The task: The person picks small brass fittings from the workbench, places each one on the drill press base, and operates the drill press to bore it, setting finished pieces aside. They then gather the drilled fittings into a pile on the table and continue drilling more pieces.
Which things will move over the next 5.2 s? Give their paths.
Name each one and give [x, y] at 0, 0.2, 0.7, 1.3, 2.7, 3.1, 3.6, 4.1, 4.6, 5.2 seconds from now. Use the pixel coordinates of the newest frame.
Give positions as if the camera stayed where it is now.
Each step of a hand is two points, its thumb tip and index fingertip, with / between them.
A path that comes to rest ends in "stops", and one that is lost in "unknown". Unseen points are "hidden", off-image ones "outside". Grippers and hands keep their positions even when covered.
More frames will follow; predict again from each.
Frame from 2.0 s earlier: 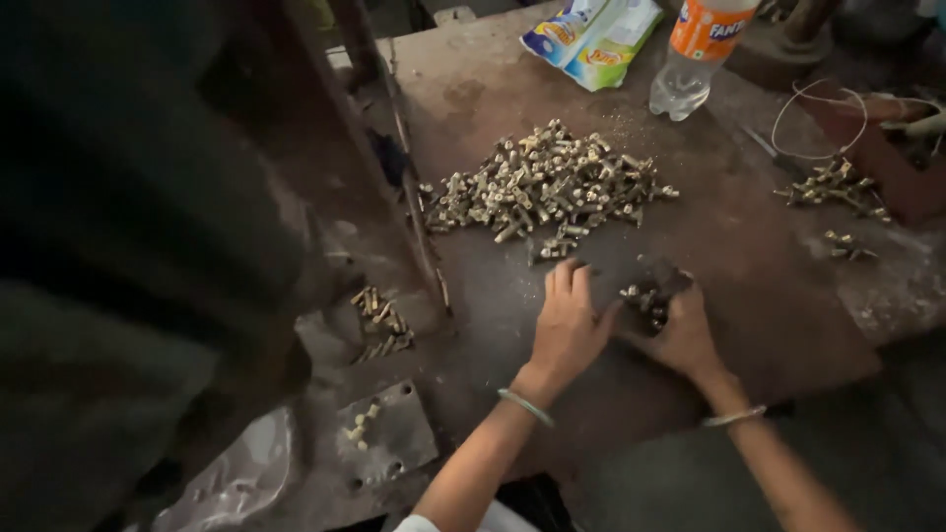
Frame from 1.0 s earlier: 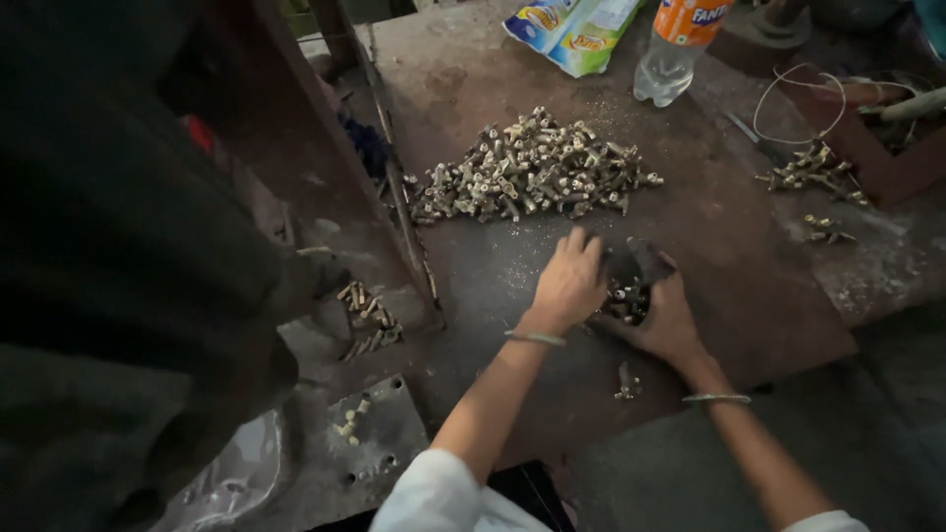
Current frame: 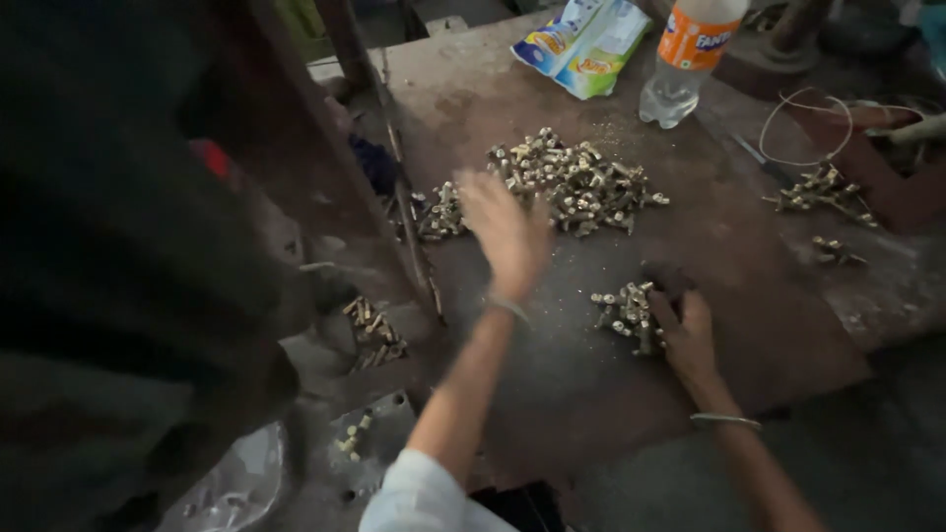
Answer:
dark blue cloth: [372, 163] [372, 163] [372, 125] [532, 273] [540, 253] [566, 274] [600, 266] [622, 225] [597, 312] [571, 353]
dark brown rag: [670, 287] [667, 290] [663, 281] [671, 291] [671, 289] [676, 289] [701, 297] stops
small bunch of brass fittings: [628, 313] [625, 316] [623, 310] [631, 311] [636, 297] [647, 291] [675, 295] stops
left hand: [543, 196]/[485, 172] [445, 149]/[394, 147] [400, 118]/[360, 136] [540, 257]/[525, 239] [549, 271]/[549, 244] [557, 290]/[582, 274] [583, 284]/[614, 266] [616, 264]/[640, 240] [571, 339]/[613, 341] [557, 376]/[594, 386]
right hand: [654, 292]/[653, 276] [648, 296]/[653, 293] [642, 289]/[644, 269] [644, 292]/[650, 286] [612, 302]/[646, 278] [626, 290]/[654, 282] [657, 282]/[689, 289] [663, 285]/[698, 293] [673, 278]/[695, 285] [671, 278]/[693, 280]

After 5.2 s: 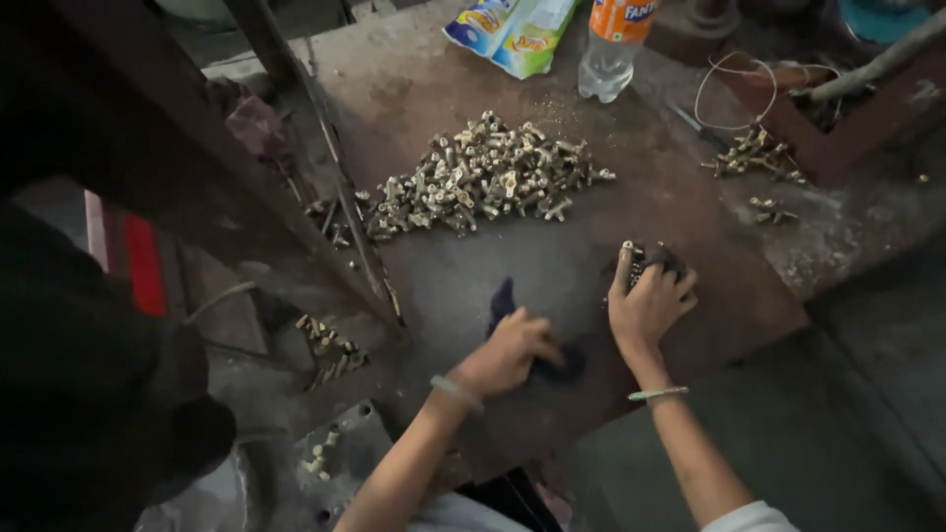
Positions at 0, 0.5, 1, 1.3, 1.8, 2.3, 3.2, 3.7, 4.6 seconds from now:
dark blue cloth: [532, 340] [490, 271] [647, 478] [423, 338] [518, 345] [588, 432] [433, 246] [519, 219] [461, 263]
small bunch of brass fittings: [634, 263] [634, 263] [639, 252] [635, 251] [638, 241] [642, 238] [638, 249] [631, 254] [634, 244]
left hand: [523, 362]/[560, 368] [482, 284]/[511, 272] [612, 497]/[643, 470] [446, 376]/[434, 338] [502, 400]/[499, 372] [545, 483]/[561, 465] [483, 305]/[462, 265] [507, 270]/[523, 240] [491, 308]/[480, 279]

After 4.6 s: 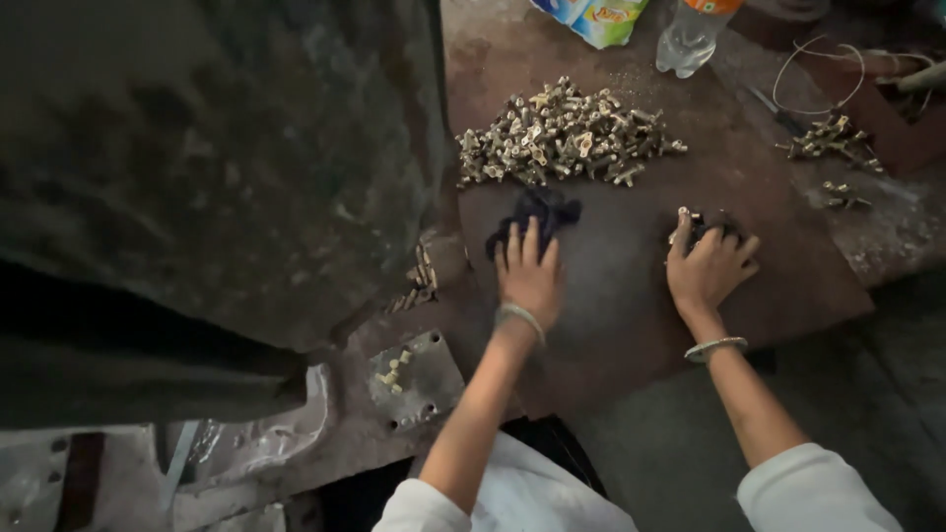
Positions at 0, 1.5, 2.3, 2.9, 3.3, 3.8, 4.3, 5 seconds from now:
dark brown rag: [718, 231] [617, 265] [528, 267] [516, 258] [509, 254] [567, 125] [586, 129] [552, 139]
small bunch of brass fittings: [693, 228] [591, 274] [513, 312] [517, 316] [517, 316] [517, 316] [517, 316] hidden
large heap of brass fittings: [566, 137] [566, 137] [566, 137] [566, 137] [572, 140] [553, 136] [561, 144] [547, 215]
left hand: [558, 266]/[551, 237] [407, 255]/[404, 248] [466, 243]/[435, 246] [476, 267]/[465, 248] [476, 256]/[461, 235] [467, 239]/[451, 264] [462, 239]/[430, 244] [461, 240]/[405, 228]
right hand: [681, 217]/[703, 237] [568, 280]/[593, 257] [505, 294]/[511, 259] [478, 168]/[475, 144] [467, 226]/[463, 184] [539, 151]/[569, 139] [548, 170]/[584, 142] [525, 174]/[546, 167]

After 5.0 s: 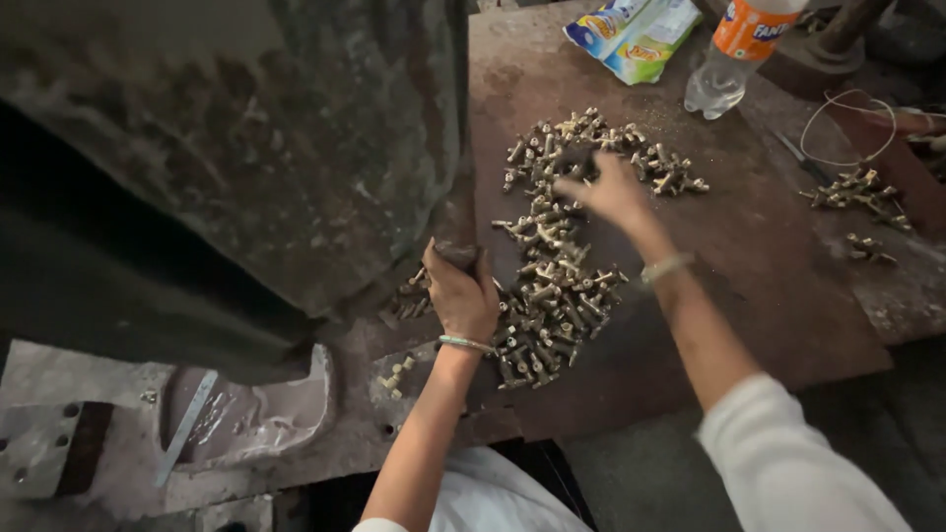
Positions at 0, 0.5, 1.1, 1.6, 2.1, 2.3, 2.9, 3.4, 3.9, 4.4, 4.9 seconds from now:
dark brown rag: [579, 164] [511, 234] [626, 151] [598, 157] [600, 159] [605, 165] [611, 181] [553, 236] [509, 202] [517, 214] [639, 263]
large heap of brass fittings: [569, 236] [549, 298] [553, 300] [553, 300] [553, 300] [553, 300] [553, 300] [546, 311] [544, 316] [544, 316] [553, 312]
left hand: [483, 253]/[430, 236] [483, 254]/[429, 233] [485, 249]/[439, 234] [486, 250]/[454, 242] [483, 254]/[456, 253] [482, 253]/[452, 249] [479, 257]/[441, 247] [480, 254]/[420, 235] [478, 254]/[430, 235] [481, 259]/[441, 250] [482, 260]/[429, 243]
right hand: [550, 195]/[571, 191] [516, 243]/[519, 228] [625, 165]/[629, 156] [597, 176]/[603, 162] [601, 176]/[605, 161] [600, 186]/[602, 165] [613, 204]/[615, 182] [545, 276]/[526, 235] [505, 227]/[501, 193] [494, 258]/[507, 227] [631, 286]/[642, 257]

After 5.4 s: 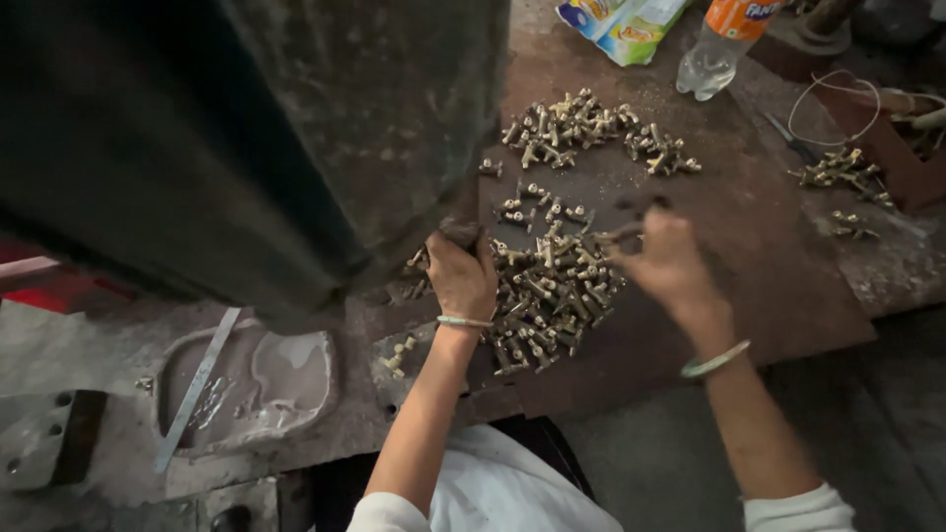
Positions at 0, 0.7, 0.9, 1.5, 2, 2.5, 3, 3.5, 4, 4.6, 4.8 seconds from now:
dark brown rag: [640, 219] [506, 164] [520, 179] [522, 243] [616, 218] [510, 215] [577, 260] [615, 372] [544, 325] [559, 364] [531, 379]
large heap of brass fittings: [553, 290] [553, 290] [539, 292] [544, 311] [550, 294] [548, 302] [542, 300] [543, 293] [544, 292] [526, 302] [526, 302]
brass tee fitting: hidden hidden hidden hidden hidden hidden hidden hidden hidden [554, 343] [518, 359]
brass tee fitting: [393, 361] [393, 361] [393, 361] [393, 361] [393, 361] [393, 361] [393, 361] [393, 361] [414, 355] [441, 348] [450, 346]
left hand: [484, 236]/[447, 231] [486, 238]/[447, 229] [485, 240]/[464, 253] [480, 236]/[434, 216] [483, 234]/[432, 217] [483, 238]/[425, 216] [483, 240]/[437, 220] [468, 424]/[467, 388] [441, 342]/[437, 321] [450, 310]/[450, 310] [435, 378]/[428, 357]
right hand: [615, 245]/[636, 226] [485, 186]/[498, 168] [500, 203]/[519, 184] [517, 274]/[526, 245] [584, 225]/[603, 210] [491, 232]/[516, 213] [546, 287]/[548, 268] [593, 371]/[601, 363] [522, 339]/[542, 335] [561, 356]/[553, 340] [529, 358]/[511, 351]

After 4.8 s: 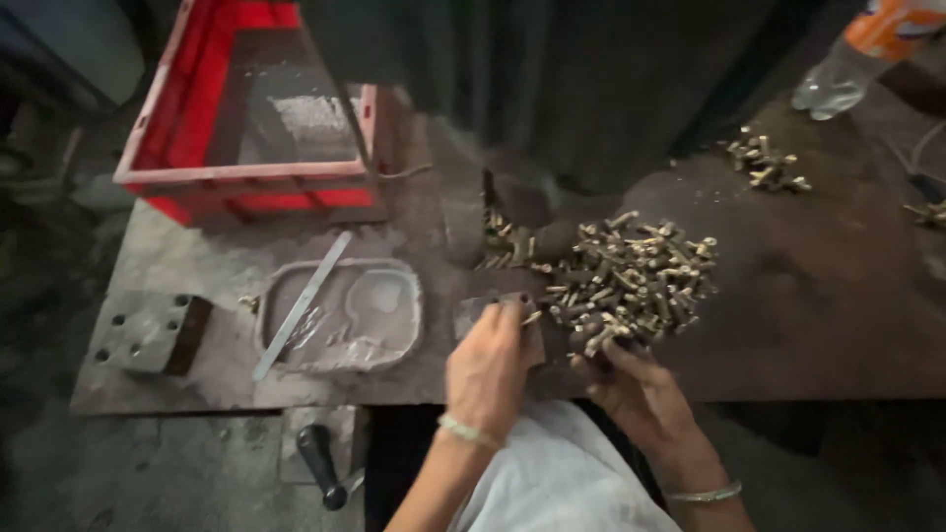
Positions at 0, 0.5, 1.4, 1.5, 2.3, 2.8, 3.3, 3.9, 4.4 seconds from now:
dark brown rag: [610, 362] [541, 352] [574, 358] [575, 353] [540, 350] [560, 381] [595, 359] [655, 331] [815, 319]
brass tee fitting: [600, 341] [537, 337] [565, 336] [566, 331] [532, 329] [546, 361] [587, 339] [664, 308] [825, 307]
brass tee fitting: [529, 318] hidden hidden hidden [345, 414] hidden hidden [471, 380] hidden
left hand: [521, 342]/[519, 320] [387, 343]/[400, 330] [29, 416]/[48, 402] [36, 426]/[59, 415] [320, 430]/[323, 406] [233, 423]/[201, 395] [197, 410]/[167, 375] [467, 397]/[474, 362] [750, 354]/[755, 319]
right hand: [613, 342]/[593, 332] [550, 339]/[534, 341] [579, 337]/[561, 335] [582, 333]/[565, 329] [545, 331]/[525, 335] [561, 358]/[543, 355] [604, 337]/[582, 335] [678, 309]/[668, 305] [837, 306]/[830, 302]

